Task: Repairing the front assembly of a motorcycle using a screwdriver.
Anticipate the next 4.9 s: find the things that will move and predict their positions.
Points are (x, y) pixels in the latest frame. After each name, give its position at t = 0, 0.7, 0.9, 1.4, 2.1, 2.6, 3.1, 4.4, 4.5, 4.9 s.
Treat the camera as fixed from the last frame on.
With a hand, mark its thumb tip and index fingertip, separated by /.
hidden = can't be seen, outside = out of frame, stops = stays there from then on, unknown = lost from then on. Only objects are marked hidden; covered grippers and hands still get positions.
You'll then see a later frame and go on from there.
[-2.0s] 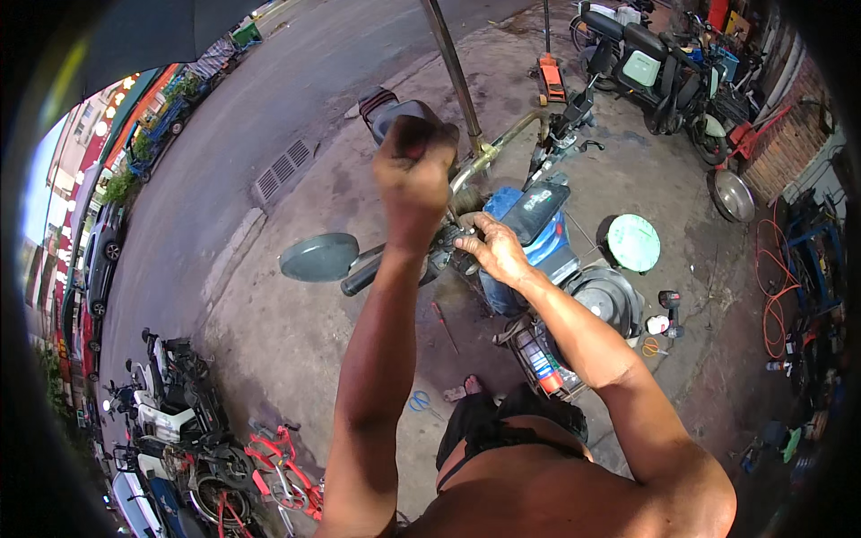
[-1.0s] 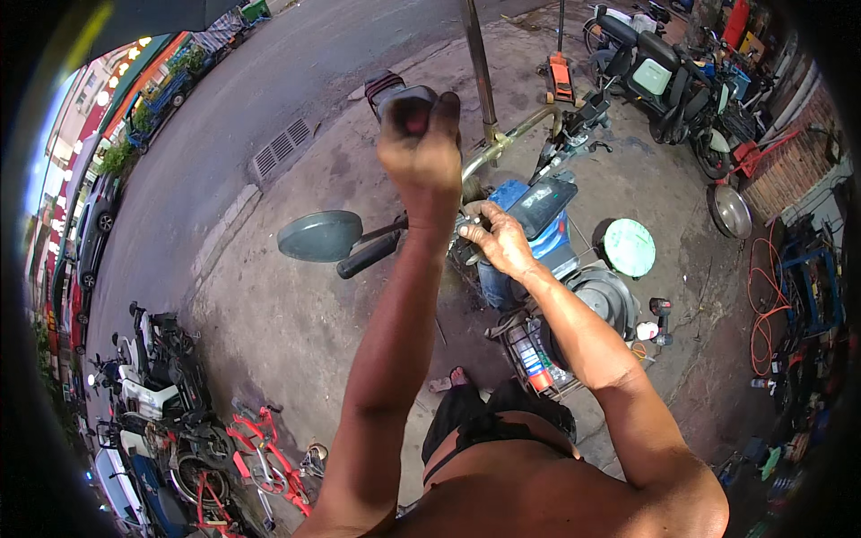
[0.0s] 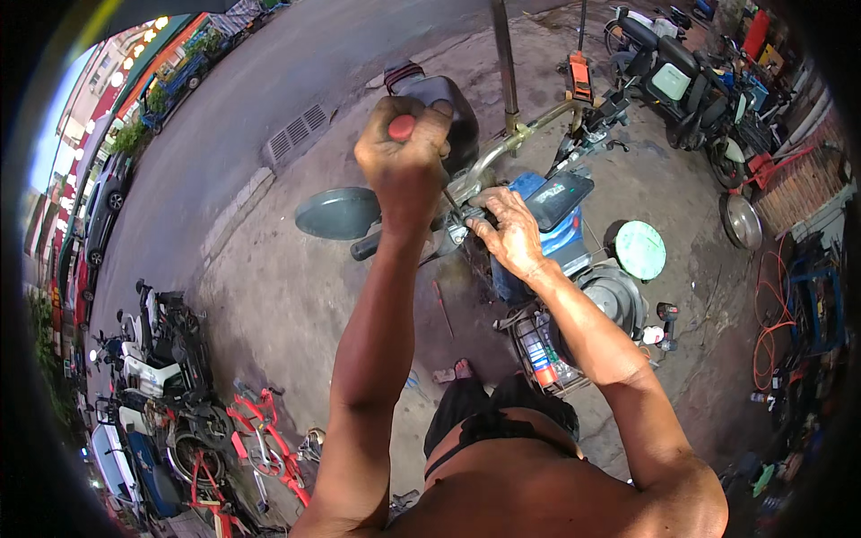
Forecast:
red and black screwdriver: (406, 134) (403, 136) (401, 135) (476, 132) (471, 136) (478, 130) (466, 129) (465, 120) (468, 116) (452, 125)
left hand: (441, 103)/(433, 113) (430, 108)/(426, 119) (427, 110)/(422, 118) (505, 159)/(496, 133) (493, 150)/(491, 110) (486, 137)/(488, 105) (474, 129)/(468, 102) (483, 130)/(469, 96) (484, 125)/(468, 95) (484, 127)/(458, 102)
right hand: (473, 222)/(480, 203) (473, 221)/(479, 207) (474, 223)/(478, 209) (492, 201)/(482, 171) (465, 171)/(472, 137) (469, 175)/(470, 155) (446, 168)/(464, 144) (456, 156)/(480, 141) (460, 154)/(481, 139) (437, 172)/(438, 158)

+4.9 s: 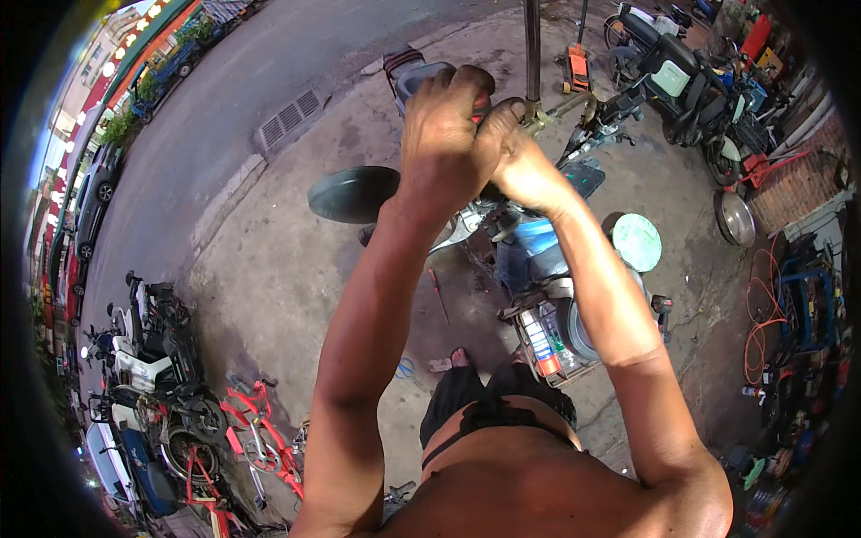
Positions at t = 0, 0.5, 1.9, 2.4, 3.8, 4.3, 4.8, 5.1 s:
red and black screwdriver: (482, 108) (573, 98) (612, 340) (605, 345) (594, 327) stops
left hand: (519, 112)/(492, 84) (459, 270)/(435, 228) (414, 259)/(395, 207) (412, 256)/(397, 208) (417, 252)/(404, 202) (423, 258)/(406, 204) (421, 257)/(407, 200) (423, 256)/(412, 199)
right hand: (463, 156)/(461, 141) (570, 66)/(557, 69) (597, 336)/(610, 332) (587, 337)/(600, 328) (580, 318)/(580, 326) (582, 321)/(580, 329) (572, 321)/(574, 317) (572, 322)/(574, 318)

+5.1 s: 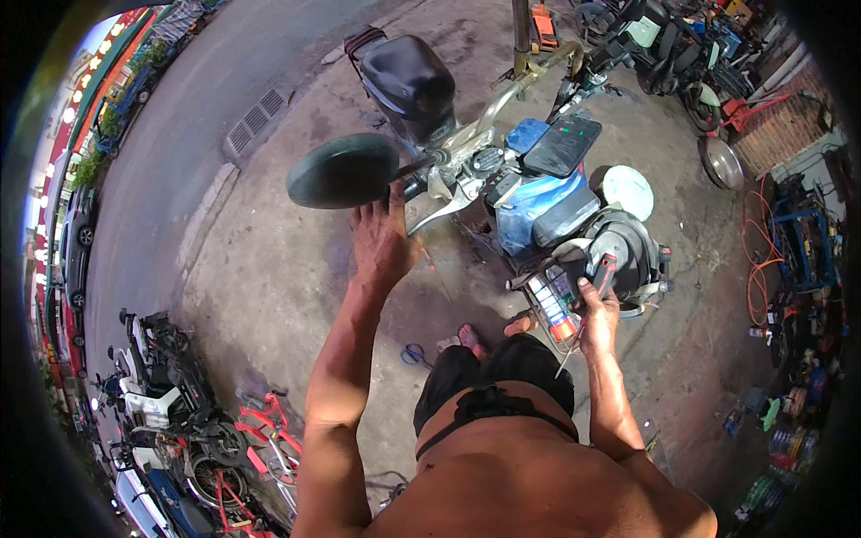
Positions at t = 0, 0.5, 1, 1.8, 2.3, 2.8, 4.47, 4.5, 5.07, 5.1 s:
red and black screwdriver: (601, 284) (606, 287) (668, 301) (667, 238) (595, 233) (534, 85) (513, 70) stops
left hand: (418, 236)/(398, 177) (416, 235)/(399, 176) (410, 230)/(401, 175) (412, 236)/(397, 174) (418, 236)/(401, 177) (421, 236)/(403, 179) (407, 240)/(386, 189) stops
right hand: (584, 281)/(585, 277) (590, 282)/(592, 282) (658, 288)/(657, 293) (687, 253)/(672, 228) (586, 266)/(583, 229) (532, 129)/(542, 67) (493, 74)/(503, 64) stops

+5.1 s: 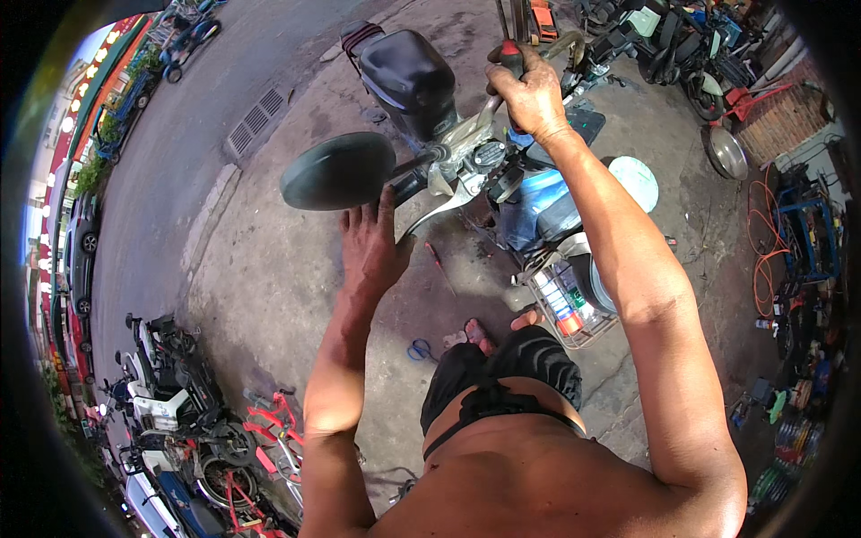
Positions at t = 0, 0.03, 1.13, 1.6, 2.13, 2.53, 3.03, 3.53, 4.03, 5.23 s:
left hand: (410, 239)/(382, 183) (410, 240)/(383, 184) (426, 240)/(386, 184) (426, 234)/(391, 177) (420, 233)/(386, 176) (422, 232)/(388, 173) (426, 234)/(390, 175) (425, 235)/(398, 173) (424, 228)/(406, 173) (431, 231)/(412, 168)

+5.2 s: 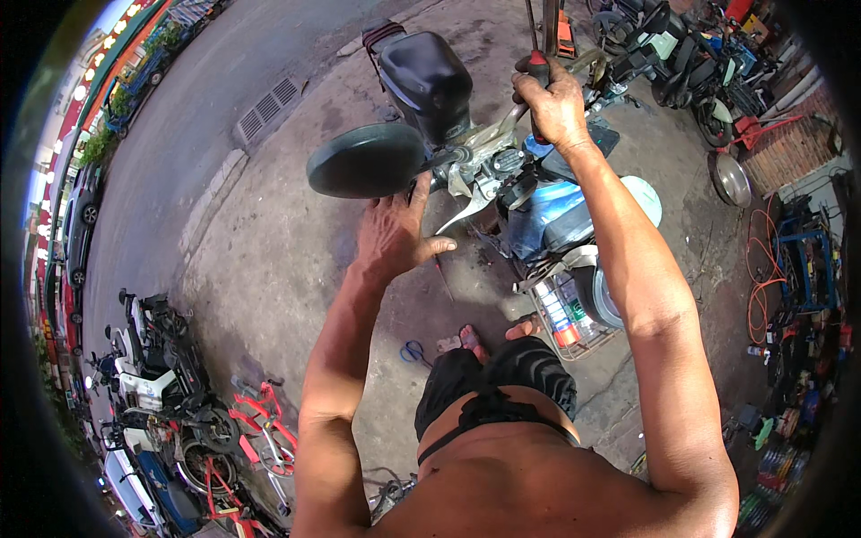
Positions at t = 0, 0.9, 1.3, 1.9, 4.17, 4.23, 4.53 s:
silver brake lever: (463, 214) (466, 212) (453, 218) (461, 215) (449, 225) stops
left hand: (438, 233)/(424, 169) (434, 229)/(417, 171) (433, 233)/(411, 171) (437, 231)/(418, 172) (430, 164)/(434, 139) (430, 166)/(433, 141) (437, 200)/(429, 161)

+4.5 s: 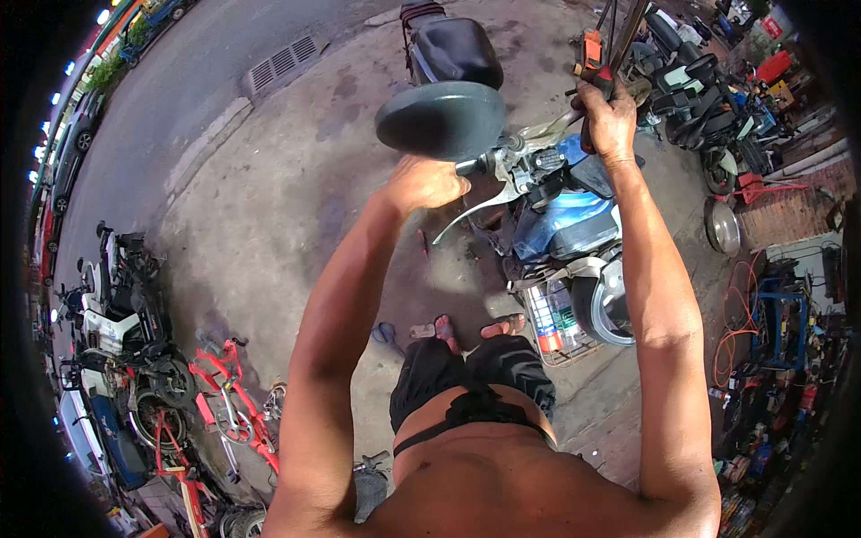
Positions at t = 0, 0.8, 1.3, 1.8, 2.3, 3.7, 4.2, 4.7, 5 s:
red and black screwdriver: (603, 83) (584, 81) (585, 80) (589, 82) stops
silver brake lever: (474, 210) (475, 198) (476, 200) (475, 192) (482, 204) (476, 201) (483, 198) (487, 203) (481, 195)
left hand: (465, 183)/(463, 143) (441, 208)/(432, 152) (442, 216)/(434, 151) (436, 195)/(436, 151) (445, 227)/(429, 152) (431, 207)/(428, 156) (449, 215)/(444, 147) (452, 217)/(451, 154) (445, 210)/(449, 151)

